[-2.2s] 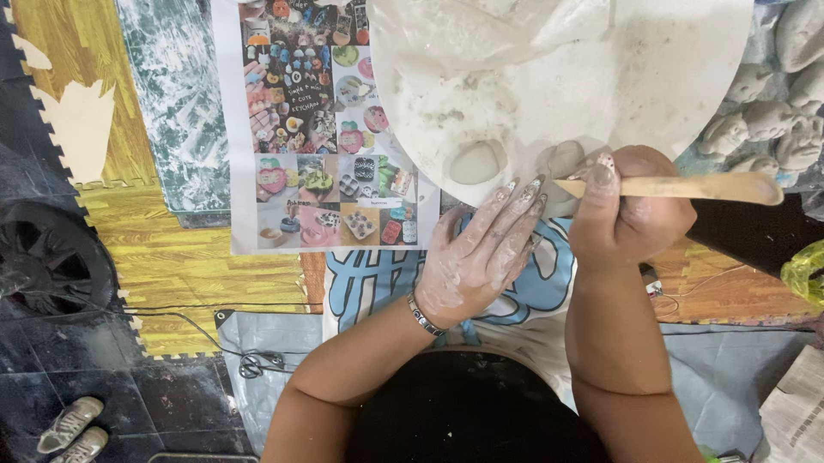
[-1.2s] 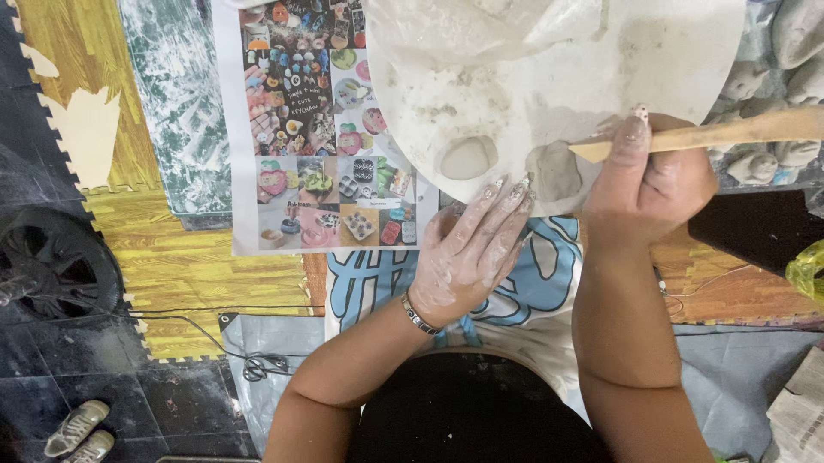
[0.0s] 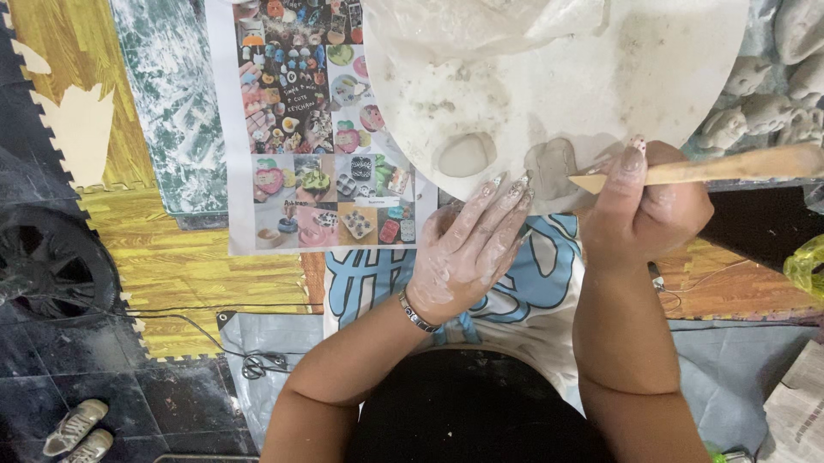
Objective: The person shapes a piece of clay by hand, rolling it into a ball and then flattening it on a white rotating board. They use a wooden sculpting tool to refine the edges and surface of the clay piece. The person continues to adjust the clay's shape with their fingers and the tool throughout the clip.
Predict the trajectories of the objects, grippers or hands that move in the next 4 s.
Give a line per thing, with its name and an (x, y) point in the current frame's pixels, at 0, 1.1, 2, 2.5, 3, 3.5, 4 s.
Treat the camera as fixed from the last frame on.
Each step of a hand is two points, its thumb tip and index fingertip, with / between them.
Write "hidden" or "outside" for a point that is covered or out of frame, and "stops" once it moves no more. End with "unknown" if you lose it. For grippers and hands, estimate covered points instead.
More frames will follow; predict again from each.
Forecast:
long wooden sculpting tool: (702, 170) (637, 244) (758, 127) (663, 39) stops
left hand: (510, 228)/(526, 199) (506, 226)/(522, 196) (507, 228)/(518, 198) (508, 240)/(517, 205) (500, 257)/(495, 211) outside outside
right hand: (637, 148)/(614, 168) (559, 225)/(565, 208) (691, 128)/(676, 134) outside outside (690, 240)/(687, 215) (676, 277)/(681, 239)

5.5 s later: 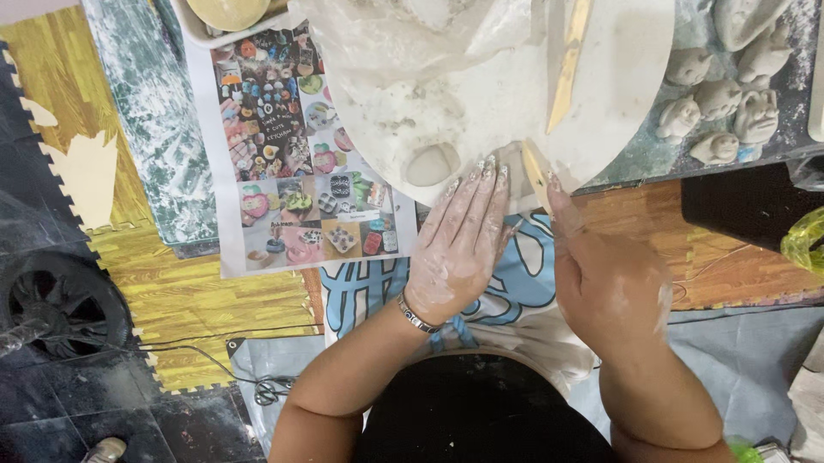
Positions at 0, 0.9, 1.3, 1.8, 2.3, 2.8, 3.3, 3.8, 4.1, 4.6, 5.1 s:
wooden clay knife with a dark spot: (541, 186) (530, 173) (531, 171) (561, 148) (590, 121) (626, 104) (545, 151) (517, 136) (503, 138) (501, 140) (480, 146)
squarish gray clay slab: (518, 170) (510, 169) (511, 168) (507, 170) (501, 170) (495, 170) (490, 171) (461, 165) stops
thin gray clay strip: hidden hidden hidden hidden (570, 72) (551, 77) (535, 81) stops
left hand: (504, 223)/(499, 179) (483, 205)/(494, 172) (484, 202)/(493, 168) (502, 211)/(494, 167) (591, 123)/(591, 107) (547, 95)/(553, 9) (501, 227)/(489, 182) (454, 221)/(452, 186) (456, 221)/(453, 182) (454, 224)/(453, 184) (452, 208)/(453, 176)
right hand: (559, 233)/(551, 188) (544, 233)/(539, 182) (557, 236)/(547, 188) (578, 190)/(583, 155) (606, 177)/(610, 118) (626, 143)/(640, 95) (582, 164)/(562, 149) (576, 136)/(543, 127) (558, 136)/(590, 156) (560, 150)/(560, 126) (548, 140)/(494, 112)

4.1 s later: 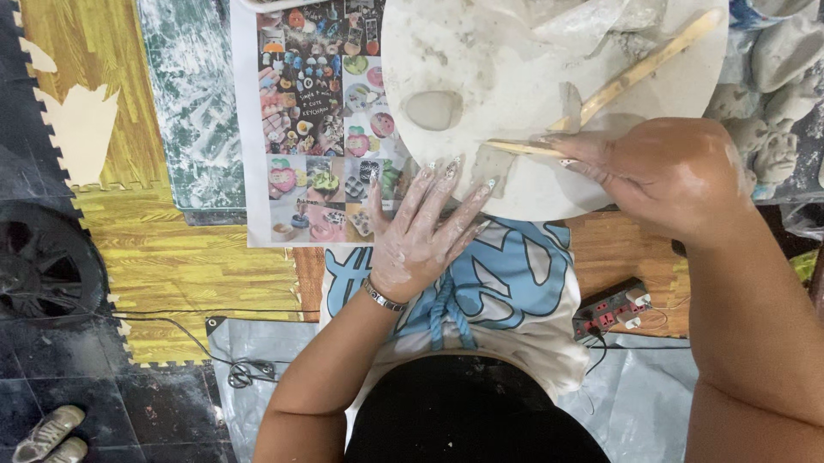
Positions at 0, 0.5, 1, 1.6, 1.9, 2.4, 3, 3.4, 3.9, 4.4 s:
wooden clay knife with a dark spot: (538, 150) (531, 152) (521, 155) (541, 127) (609, 169) (657, 127) (574, 206) (581, 196) (572, 191) (572, 188)
round white rotating board: (554, 71) (554, 71) (554, 71) (554, 71) (554, 71) (554, 71) (566, 75) (567, 87) (589, 91) (589, 91)
squarish gray clay slab: (491, 170) (490, 172) (488, 171) (497, 175) (568, 183) stops
curved gray clay strip: hidden hidden hidden (503, 119) (585, 113) (593, 110) (602, 107) stops
left hand: (477, 225)/(484, 187) (476, 227)/(484, 188) (477, 211)/(488, 180) (491, 237)/(496, 189) (549, 230)/(525, 145) (609, 152)/(582, 68) (507, 255)/(498, 195) (550, 277)/(555, 214) (545, 277)/(553, 217) (541, 275)/(552, 217)
right hand: (593, 155)/(620, 179) (588, 169)/(590, 146) (589, 158)/(541, 124) (581, 136)/(553, 116) (644, 187)/(631, 160) (666, 166)/(665, 137) (586, 240)/(597, 206) (592, 231)/(602, 209) (587, 231)/(595, 206) (584, 230)/(592, 205)

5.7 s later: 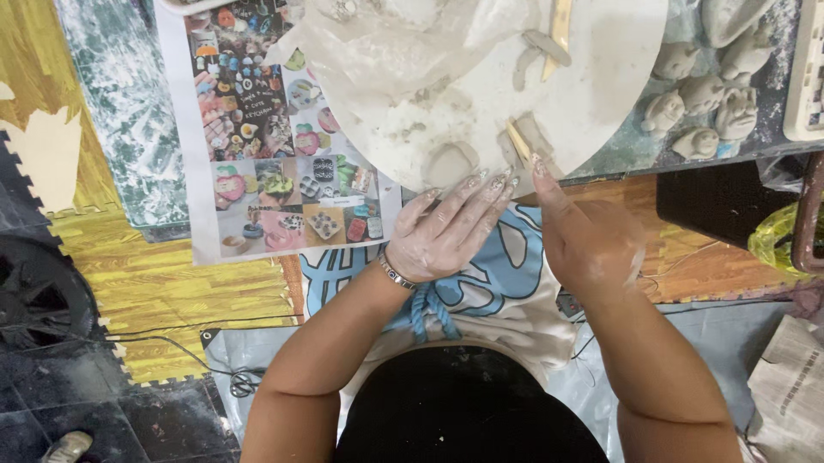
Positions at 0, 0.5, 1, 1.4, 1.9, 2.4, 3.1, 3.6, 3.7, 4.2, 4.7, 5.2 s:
wooden clay knife with a dark spot: (523, 148) (505, 132) (503, 129) (537, 151) (544, 140) (529, 130) (543, 120) (562, 123) (563, 124) (579, 88) (564, 193) (539, 208)
squarish gray clay slab: (527, 140) (511, 125) (513, 123) (530, 142) (547, 132) (526, 122) (534, 121) (528, 116) (525, 121) (511, 144) (498, 165) (478, 157)
left hand: (488, 209)/(505, 189) (484, 205)/(500, 186) (480, 207)/(495, 186) (504, 212)/(506, 179) (530, 178)/(524, 116) (518, 140)/(522, 107) (530, 129)/(532, 87) (512, 93)/(498, 63) (534, 103)/(520, 62) (545, 99)/(539, 69) (522, 165)/(516, 150) (506, 148)/(492, 142)
right hand: (553, 194)/(539, 166) (544, 193)/(520, 150) (542, 205)/(518, 158) (557, 199)/(554, 164) (560, 197)/(573, 168) (541, 188)/(550, 165) (548, 177)/(561, 149) (564, 175)/(583, 145) (566, 173)/(587, 145) (579, 142)/(606, 104) (560, 208)/(591, 215) (559, 225)/(555, 215)

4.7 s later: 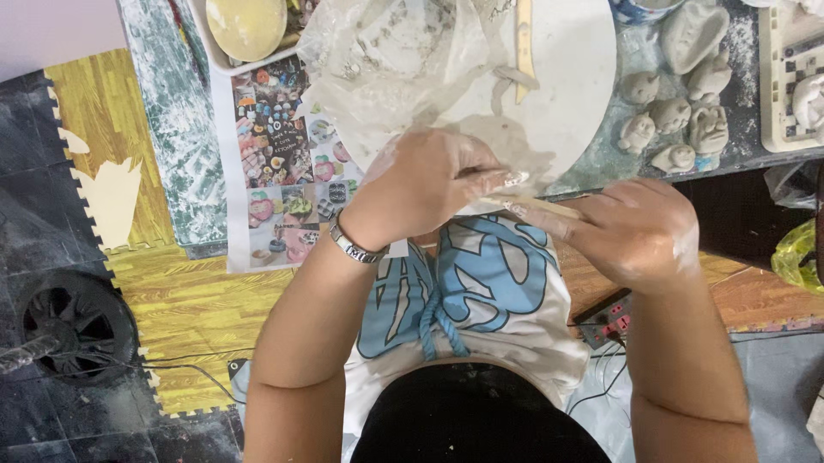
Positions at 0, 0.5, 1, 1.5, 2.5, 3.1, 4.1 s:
wooden clay knife with a dark spot: (541, 206) (523, 222) (514, 146) (563, 140) (522, 182) stops
squarish gray clay slab: (483, 184) (464, 178) (461, 190) (509, 175) stops
left hand: (500, 182)/(498, 171) (484, 168)/(475, 164) (448, 196)/(446, 182) (502, 197)/(498, 165) (487, 227)/(489, 195) (482, 220)/(490, 196) (480, 221)/(492, 194)
right hand: (538, 219)/(566, 225) (543, 237)/(537, 228) (539, 187)/(518, 193) (572, 176)/(569, 172) (548, 211)/(542, 187) (548, 216)/(538, 191) (544, 216)/(537, 194)

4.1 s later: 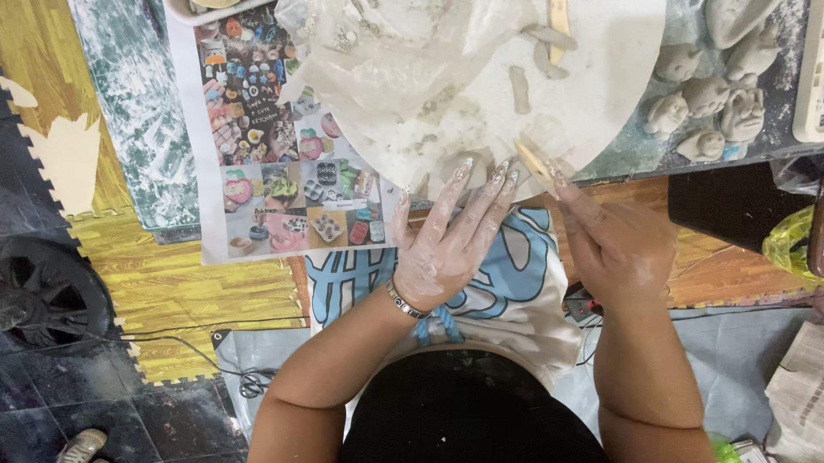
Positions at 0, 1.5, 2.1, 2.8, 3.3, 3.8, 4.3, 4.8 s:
wooden clay knife with a dark spot: (538, 167) (551, 110) (535, 86) stops
squarish gray clay slab: (527, 161) (524, 172) (516, 180) (495, 181) (491, 176) (487, 176) (476, 171) (481, 168)
left hand: (493, 208)/(510, 181) (502, 216)/(517, 182) (464, 233)/(426, 179) (471, 225)/(449, 160) (474, 232)/(470, 173) (470, 230)/(459, 166) (463, 224)/(438, 156) (471, 228)/(460, 168)
right hand: (563, 205)/(561, 182) (592, 157)/(572, 129) (500, 217)/(509, 150) (479, 206)/(497, 152) (480, 199)/(489, 141) (487, 189)/(494, 147) (467, 190)/(475, 149) (475, 189)/(488, 143)

